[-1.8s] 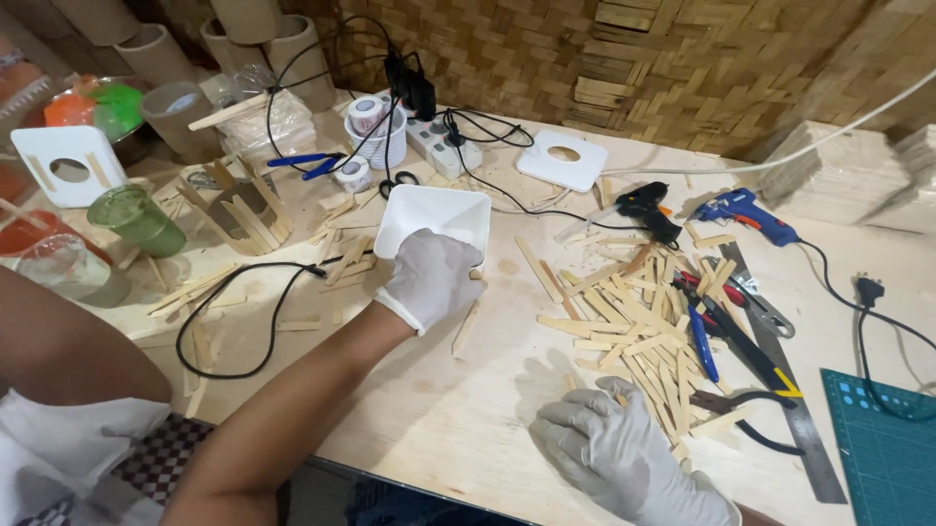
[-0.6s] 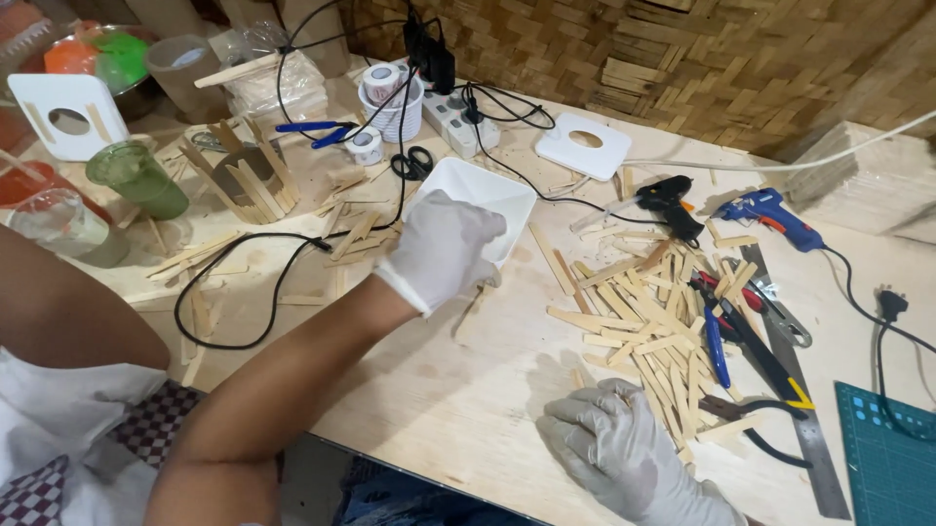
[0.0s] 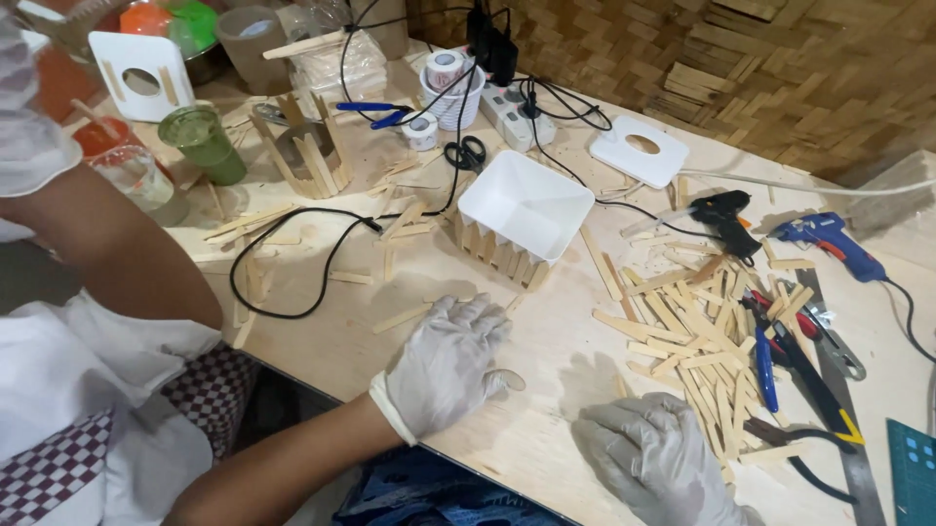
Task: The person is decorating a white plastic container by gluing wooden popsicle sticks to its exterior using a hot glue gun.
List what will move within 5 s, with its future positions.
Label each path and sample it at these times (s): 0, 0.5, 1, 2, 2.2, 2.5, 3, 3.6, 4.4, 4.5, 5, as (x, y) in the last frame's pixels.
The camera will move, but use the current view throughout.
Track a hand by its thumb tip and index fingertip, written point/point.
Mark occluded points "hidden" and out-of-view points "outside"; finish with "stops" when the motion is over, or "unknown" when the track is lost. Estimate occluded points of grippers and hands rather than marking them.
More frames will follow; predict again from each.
white plastic container: (522, 216) (532, 213) (540, 238) stops
black hot glue gun: (724, 219) (724, 219) (724, 219) (724, 219) (724, 219) (724, 219) (724, 219) (724, 219) (730, 205) (725, 204) (761, 217)
pointed popsicle stick: hidden hidden hidden hidden (447, 214) (554, 283) (563, 349) (664, 280) (632, 291) (627, 288) (612, 265)
left hand: (518, 383)/(506, 323) (500, 227)/(510, 193) (424, 209)/(427, 197) (402, 215)/(408, 197) (442, 230)/(452, 215) (551, 294)/(547, 297) (586, 335)/(600, 331) (586, 306)/(589, 237) (598, 277)/(594, 306) (593, 274)/(585, 310) (576, 258)/(573, 295)
right hand: (592, 442)/(579, 424) (593, 431)/(582, 419) (609, 421)/(588, 404) unknown

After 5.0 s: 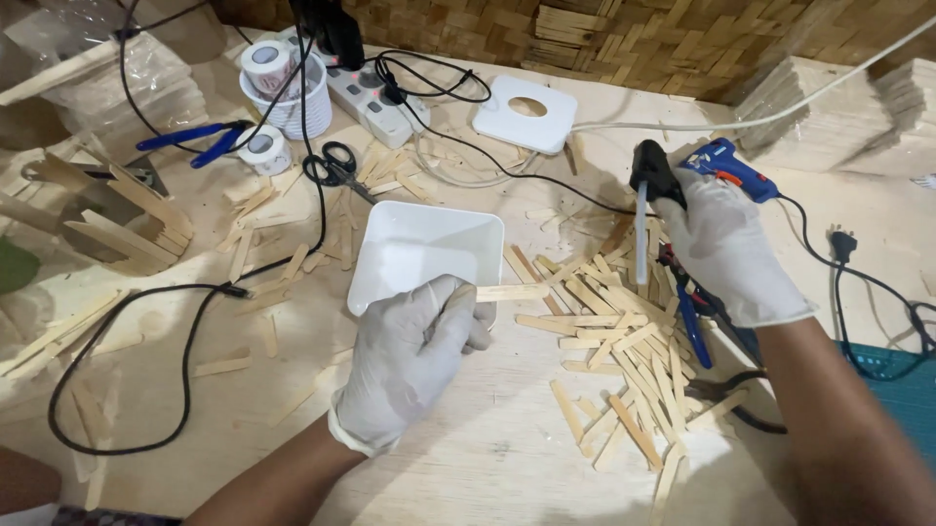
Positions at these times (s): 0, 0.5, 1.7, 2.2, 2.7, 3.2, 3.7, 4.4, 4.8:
black hot glue gun: (655, 175) (661, 250) (617, 329) (615, 332) (617, 329) (616, 328) (615, 328) (606, 311) (665, 177)
pointed popsicle stick: (509, 294) (497, 281) (500, 316) (503, 320) (503, 320) (503, 321) (502, 319) (497, 304) (494, 285)
left hand: (466, 298)/(474, 340) (454, 294)/(457, 329) (461, 323)/(447, 364) (460, 334)/(445, 371) (461, 338)/(446, 368) (462, 335)/(441, 365) (470, 330)/(450, 366) (463, 306)/(446, 349) (444, 299)/(448, 336)
right hand: (665, 196)/(675, 173) (693, 243)/(641, 243) (629, 352)/(624, 341) (627, 357)/(637, 347) (626, 355)/(647, 352) (622, 354)/(649, 353) (620, 353)/(641, 352) (610, 341)/(613, 338) (668, 215)/(687, 193)

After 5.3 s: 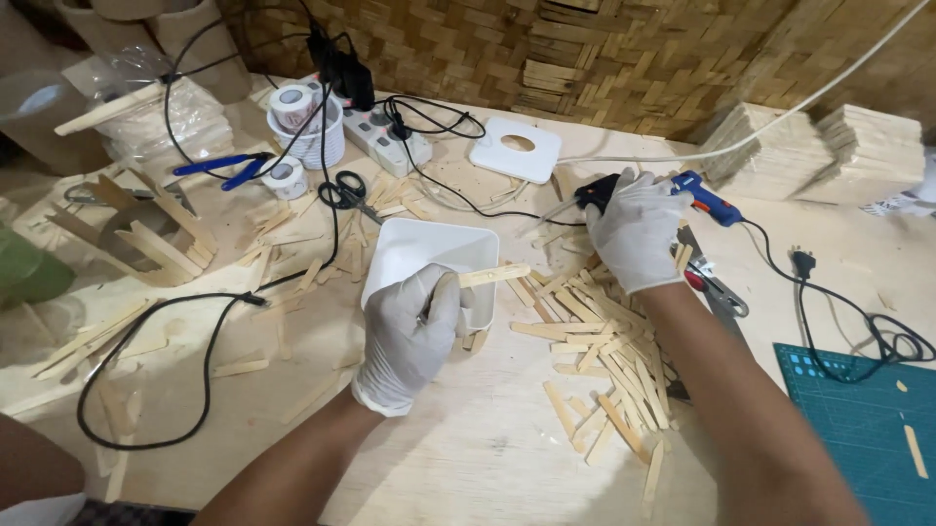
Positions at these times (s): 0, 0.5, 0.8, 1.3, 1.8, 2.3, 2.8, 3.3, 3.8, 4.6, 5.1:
white plastic container: (433, 275) (433, 275) (436, 281) (492, 268) (494, 274) (507, 294) (514, 287) (498, 281) stops
pointed popsicle stick: (493, 275) (520, 316) (543, 282) (546, 280) (511, 322) (506, 346) (514, 350) (506, 324) (500, 321) (501, 322) (506, 327)
left hand: (453, 280)/(466, 305) (487, 298)/(492, 302) (464, 368)/(460, 318) (508, 342)/(511, 321) (484, 325)/(516, 315) (522, 375)/(514, 343) (529, 373)/(517, 350) (518, 361)/(511, 322) (517, 353)/(514, 318) (493, 338)/(513, 320) (523, 354)/(520, 329)
right hand: (592, 206)/(631, 189) (545, 329)/(530, 320) (563, 299)/(548, 290) (559, 306)/(564, 284) (537, 333)/(539, 309) (537, 367)/(544, 332) (543, 365)/(542, 336) (554, 325)/(528, 319) (536, 319)/(520, 316) (555, 333)/(531, 309) (544, 331)/(533, 327)

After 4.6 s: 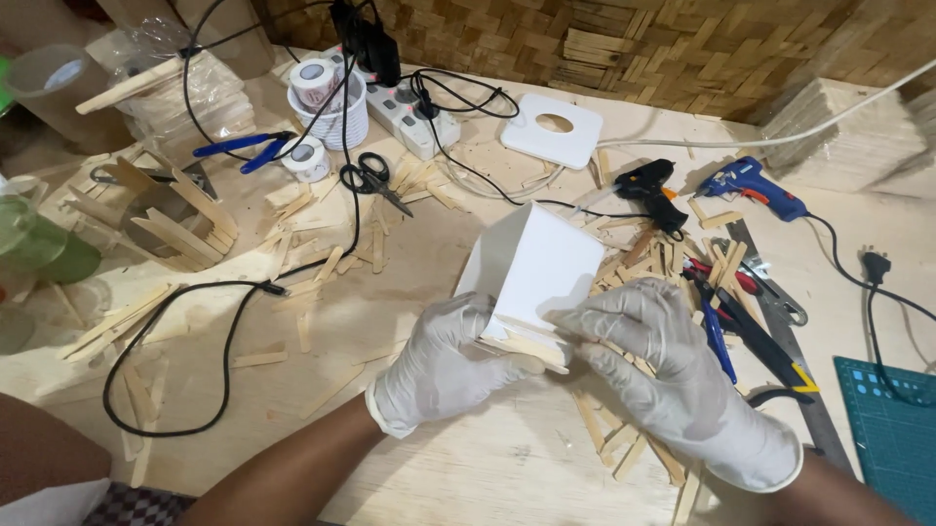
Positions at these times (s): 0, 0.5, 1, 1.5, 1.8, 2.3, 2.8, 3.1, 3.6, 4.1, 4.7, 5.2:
white plastic container: (529, 282) (533, 283) (531, 284) (530, 285) (537, 287) (541, 299) (539, 301) (536, 303) (536, 306) (534, 301) (451, 222) (464, 233)
pointed popsicle stick: (528, 333) (534, 339) (532, 336) (529, 335) (525, 343) (524, 364) (524, 372) (519, 378) (518, 380) (526, 371) (460, 290) (457, 297)
left hand: (519, 351)/(542, 329) (552, 370)/(550, 343) (545, 370)/(537, 340) (546, 371)/(545, 339) (533, 359)/(532, 347) (523, 356)/(530, 354) (516, 351)/(493, 379) (517, 347)/(516, 364) (510, 351)/(520, 357) (512, 345)/(510, 359) (461, 284)/(430, 283) (458, 294)/(449, 287)
right hand: (589, 349)/(563, 320) (576, 344)/(564, 340) (563, 349)/(560, 346) (566, 351)/(553, 347) (578, 366)/(553, 351) (553, 389)/(552, 358) (554, 397)/(553, 360) (585, 410)/(556, 375) (553, 406)/(541, 371) (575, 383)/(571, 360) (558, 348)/(556, 340) (502, 417)/(479, 410)

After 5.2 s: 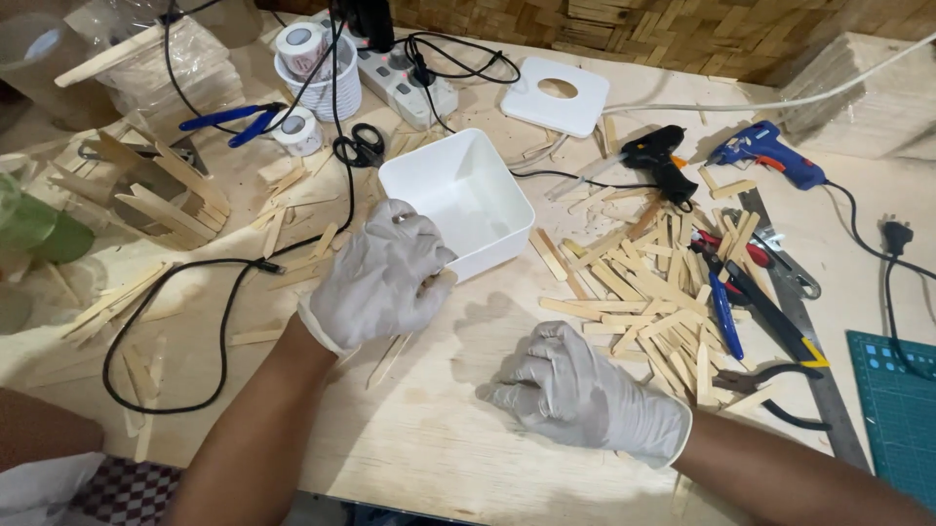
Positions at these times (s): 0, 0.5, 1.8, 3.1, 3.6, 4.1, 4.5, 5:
left hand: (451, 271)/(441, 264) (429, 226)/(436, 222) (432, 259)/(451, 251) (378, 191)/(402, 196) (389, 210)/(414, 210) (429, 244)/(435, 226) (342, 155)/(344, 145) (363, 174)/(368, 165)
right hand: (496, 395)/(472, 389) (493, 401)/(472, 395) (489, 396)/(474, 396) (497, 404)/(472, 391) (500, 394)/(472, 386) (505, 392)/(476, 384) (515, 386)/(478, 377) (516, 392)/(506, 369)

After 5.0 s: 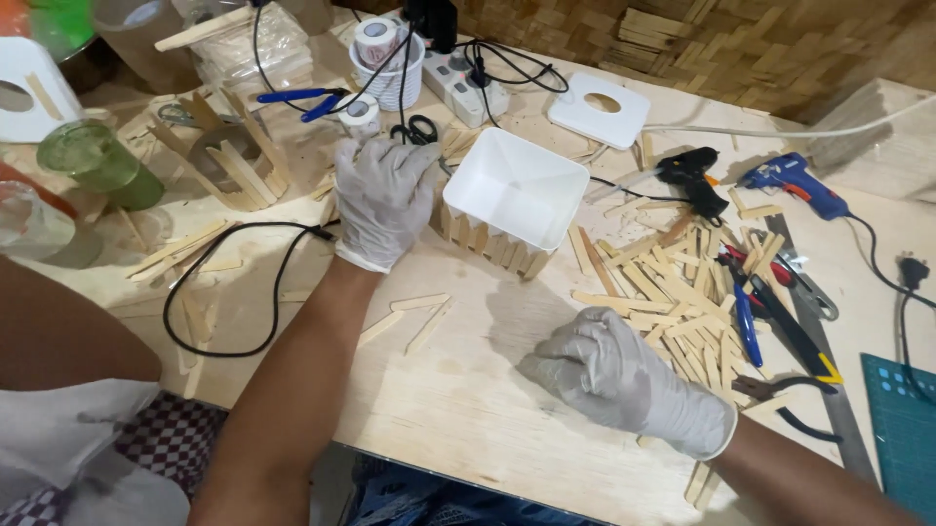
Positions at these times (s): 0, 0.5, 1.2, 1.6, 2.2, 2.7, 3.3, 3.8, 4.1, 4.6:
wooden popsicle stick: hidden hidden hidden hidden (687, 325) (724, 294) (663, 327) hidden hidden hidden
short popsicle stick piece: hidden hidden hidden (394, 190) (395, 191) (396, 192) (370, 169) (347, 147) (364, 167) (390, 197)
left hand: (430, 156)/(436, 148) (439, 184)/(447, 173) (416, 168)/(422, 164) (411, 173)/(419, 169) (414, 171)/(422, 170) (416, 170)/(419, 167) (313, 115)/(317, 102) (367, 142)/(372, 139) (404, 194)/(403, 181) (384, 195)/(387, 187)
right hand: (548, 374)/(539, 352) (734, 281)/(724, 271) (675, 323)/(677, 316) (653, 406)/(632, 374) (708, 339)/(692, 323) (742, 303)/(745, 291) (686, 332)/(680, 308) (748, 311)/(750, 286) (719, 320)/(721, 296) (657, 333)/(664, 307)

